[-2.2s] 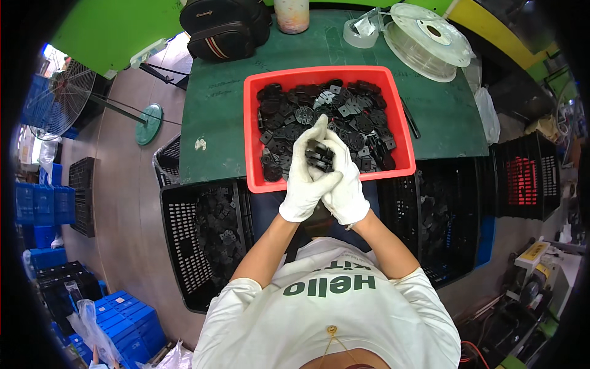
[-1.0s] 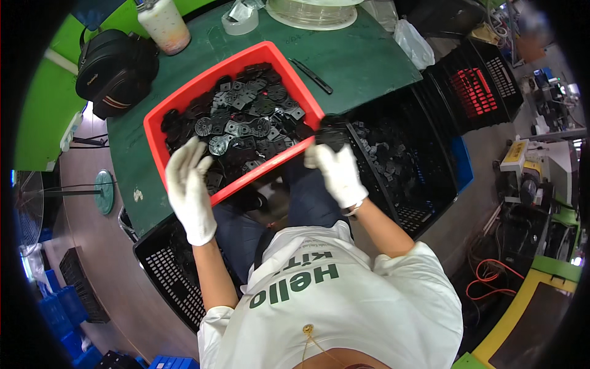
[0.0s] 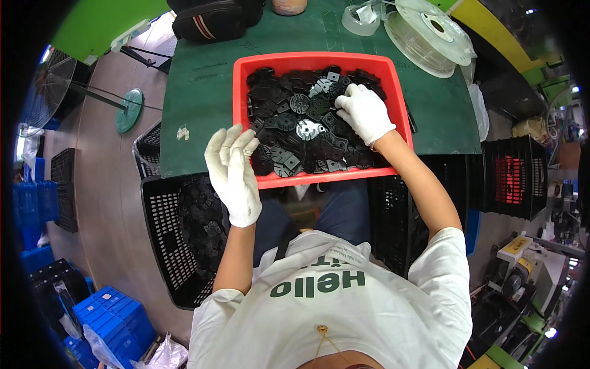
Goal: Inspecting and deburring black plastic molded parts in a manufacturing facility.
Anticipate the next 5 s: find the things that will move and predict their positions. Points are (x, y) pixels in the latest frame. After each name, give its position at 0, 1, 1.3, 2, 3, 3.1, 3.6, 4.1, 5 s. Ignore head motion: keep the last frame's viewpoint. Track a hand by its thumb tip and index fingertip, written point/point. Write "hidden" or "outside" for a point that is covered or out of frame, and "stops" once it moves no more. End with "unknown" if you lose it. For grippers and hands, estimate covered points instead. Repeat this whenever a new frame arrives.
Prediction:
bunch of black plastic sprues and parts: hidden hidden (347, 94) (407, 107) (375, 131) (372, 134) (393, 121) (404, 127) (412, 124)
left hand: (234, 147)/(222, 128) (232, 152)/(219, 131) (234, 149)/(222, 128) (326, 166)/(339, 162) (323, 104)/(324, 94) (327, 103)/(327, 93) (336, 98)/(335, 90) (356, 86)/(357, 83) (368, 74)/(364, 77)
right hand: (341, 111)/(341, 104) (327, 98)/(327, 89) (346, 84)/(347, 85) (406, 87)/(395, 77) (369, 140)/(366, 131) (370, 138)/(369, 127) (388, 122)/(387, 111) (409, 117)/(404, 108) (422, 113)/(415, 103)

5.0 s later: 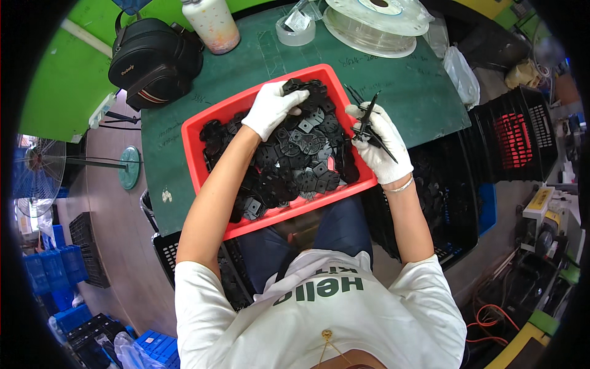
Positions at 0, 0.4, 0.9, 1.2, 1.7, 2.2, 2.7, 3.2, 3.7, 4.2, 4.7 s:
bunch of black plastic sprues and parts: (367, 129) (372, 129) (376, 127) (375, 125) (337, 119) (315, 128) (312, 137) (393, 151) (474, 214) (482, 225) hidden
left hand: (307, 90)/(308, 94) (328, 97)/(328, 99) (330, 101)/(331, 103) (323, 99)/(324, 101) (307, 110)/(312, 108) (300, 134)/(293, 122) (285, 136)/(289, 113) (285, 164)/(284, 145) (257, 151)/(256, 139) (242, 150)/(242, 140) (243, 154)/(243, 144)
right hand: (375, 113)/(364, 105) (382, 117)/(373, 107) (384, 114)/(375, 104) (381, 112)/(374, 103) (327, 117)/(322, 105) (331, 113)/(310, 104) (329, 118)/(307, 109) (414, 137)/(409, 131) (484, 216)/(485, 214) (491, 229)/(490, 224) (505, 235)/(496, 229)

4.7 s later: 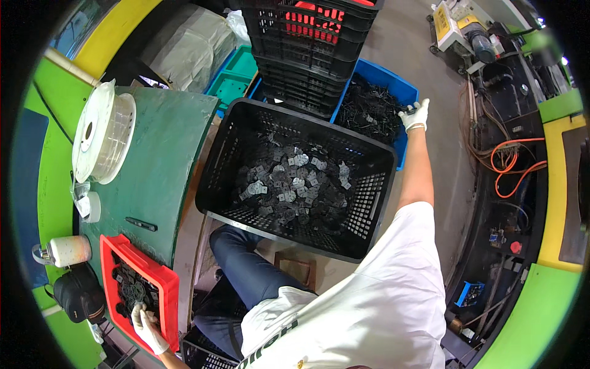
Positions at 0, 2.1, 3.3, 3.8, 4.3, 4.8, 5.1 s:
left hand: (140, 310)/(137, 302) (135, 313)/(142, 308) (159, 349)/(156, 344) stops
right hand: (429, 99)/(415, 101) (279, 92)/(277, 96) (153, 311)/(144, 315) (128, 299)/(129, 295) (157, 314)/(153, 312) (155, 314)/(150, 313) (139, 305)/(136, 300)

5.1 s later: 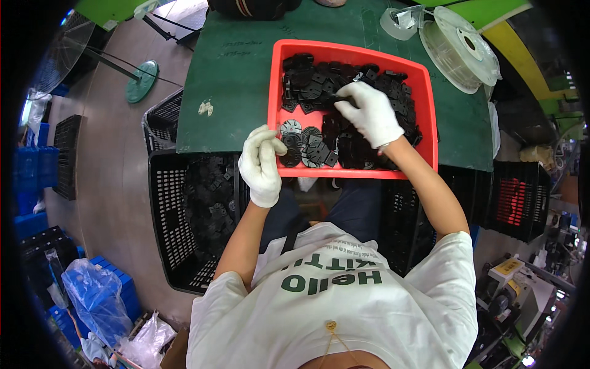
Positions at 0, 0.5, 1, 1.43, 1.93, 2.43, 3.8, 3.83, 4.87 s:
small handful of black plastic pieces: (345, 100) (387, 129) (358, 126) (446, 161) (438, 250) hidden hidden hidden hidden
left hand: (265, 142)/(272, 132) (313, 125)/(310, 101) (363, 138)/(357, 110) (364, 131)/(361, 116) (332, 105)/(329, 96) (341, 118)/(337, 104) (313, 120)/(316, 109) stops
right hand: (341, 104)/(343, 97) (373, 105)/(369, 105) (365, 125)/(357, 122) (459, 153)/(445, 151) (443, 253)/(445, 252) (461, 265)/(460, 266) (396, 156)/(392, 146) (397, 159)/(392, 147) (397, 144)/(396, 133)

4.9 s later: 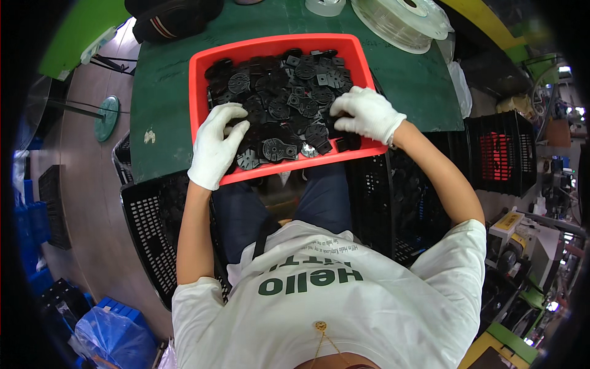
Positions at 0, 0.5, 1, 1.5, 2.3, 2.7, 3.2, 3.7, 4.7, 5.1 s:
small black plastic piece: (336, 118) (391, 93) hidden hidden hidden hidden hidden hidden hidden hidden
round black plastic molded part: hidden hidden hidden hidden hidden hidden (243, 126) (224, 121) (216, 121) (210, 121)
left hand: (244, 124)/(243, 113) (243, 125)/(241, 115) (229, 120)/(230, 109) (238, 125)/(231, 102) (226, 133)/(223, 113) (225, 133)/(222, 113) (244, 135)/(245, 117) (225, 132)/(226, 111) (219, 129)/(219, 110) (213, 130)/(211, 111)
right hand: (340, 124)/(338, 113) (402, 92)/(392, 85) (437, 213)/(434, 214) (451, 153)/(446, 143) (303, 131)/(305, 107) (297, 124)/(296, 116) (272, 105)/(268, 101) (276, 83)/(275, 83) (280, 100)/(276, 87) (249, 94)/(251, 75)

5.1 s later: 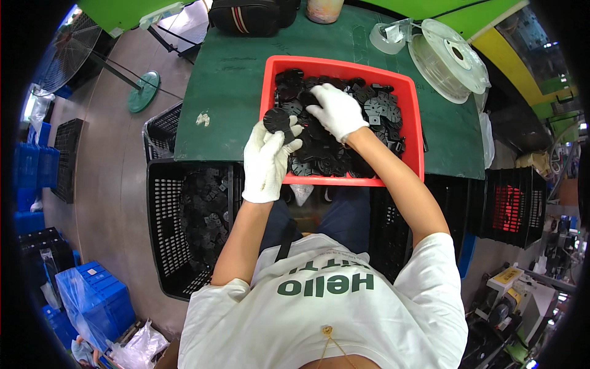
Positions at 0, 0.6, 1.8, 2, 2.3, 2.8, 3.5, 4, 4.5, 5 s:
round black plastic molded part: (277, 122) (264, 125) (294, 133) (296, 133) (298, 133) (304, 139) (252, 169) (191, 200) hidden hidden
round black plastic molded part: hidden hidden (320, 128) (322, 129) (324, 129) (334, 144) (412, 167) hidden hidden hidden
round black plastic molded part: hidden hidden hidden hidden hidden hidden (372, 109) (372, 109) (370, 107) (433, 138)
left hand: (281, 130)/(278, 113) (270, 132)/(265, 116) (311, 142)/(304, 122) (314, 142)/(308, 124) (313, 144)/(308, 125) (312, 151)/(311, 126) (252, 171)/(263, 163) (196, 198)/(185, 196) (309, 149)/(313, 136) (382, 110)/(382, 99)
right hand: (311, 107)/(316, 91) (306, 110)/(301, 94) (319, 146)/(332, 133) (322, 144)/(325, 133) (325, 144)/(327, 133) (332, 151)/(334, 138) (403, 175)/(406, 163) (435, 218)/(431, 216) (366, 115)/(383, 107) (432, 140)/(434, 136)

